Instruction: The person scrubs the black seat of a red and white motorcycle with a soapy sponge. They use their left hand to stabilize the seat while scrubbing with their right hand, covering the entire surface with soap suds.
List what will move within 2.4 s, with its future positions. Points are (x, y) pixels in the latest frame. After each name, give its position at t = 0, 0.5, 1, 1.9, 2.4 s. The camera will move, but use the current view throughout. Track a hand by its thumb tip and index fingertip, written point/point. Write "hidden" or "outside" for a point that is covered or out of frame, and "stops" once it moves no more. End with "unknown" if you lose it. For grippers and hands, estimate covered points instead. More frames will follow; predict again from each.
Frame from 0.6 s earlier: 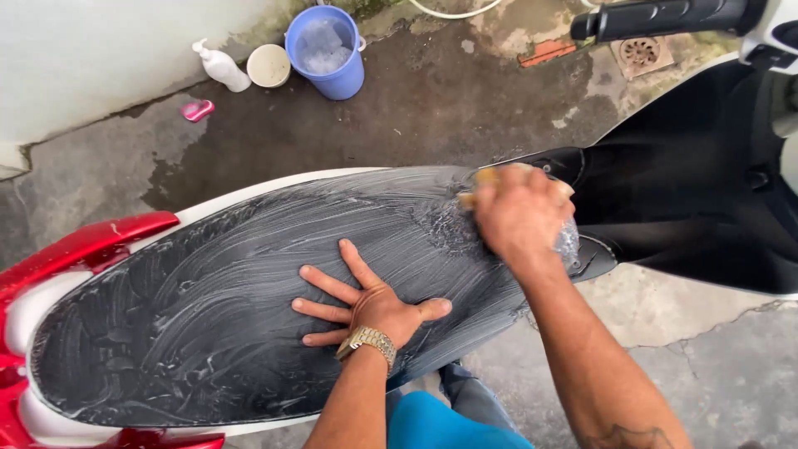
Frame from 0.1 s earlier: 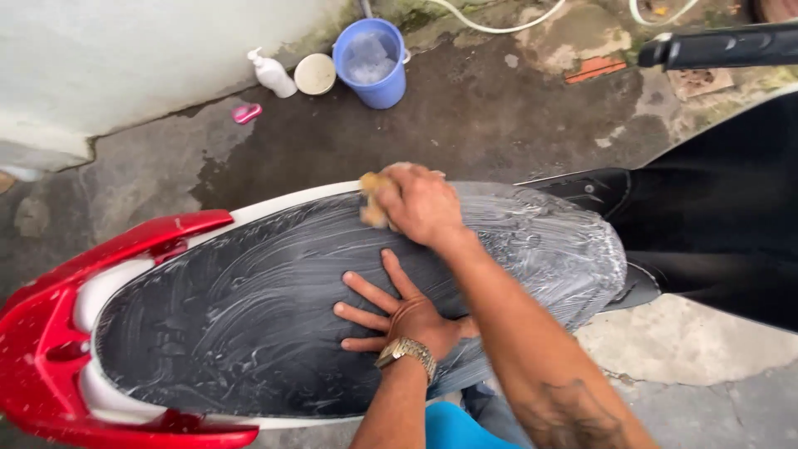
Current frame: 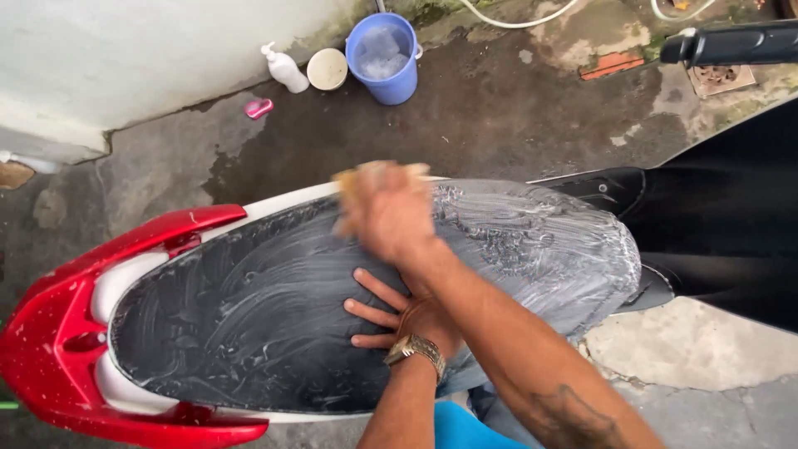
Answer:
yellow sponge cloth: (355, 190) (453, 188) (516, 231) (620, 274) (525, 351)
left hand: (455, 294)/(393, 263) (493, 328)/(389, 253) (503, 328)/(394, 250) (499, 317)/(389, 247) (482, 292)/(388, 241)
right hand: (344, 207)/(353, 178) (426, 208)/(426, 184) (518, 228)/(519, 206) (622, 277)/(648, 265) (525, 363)/(542, 361)

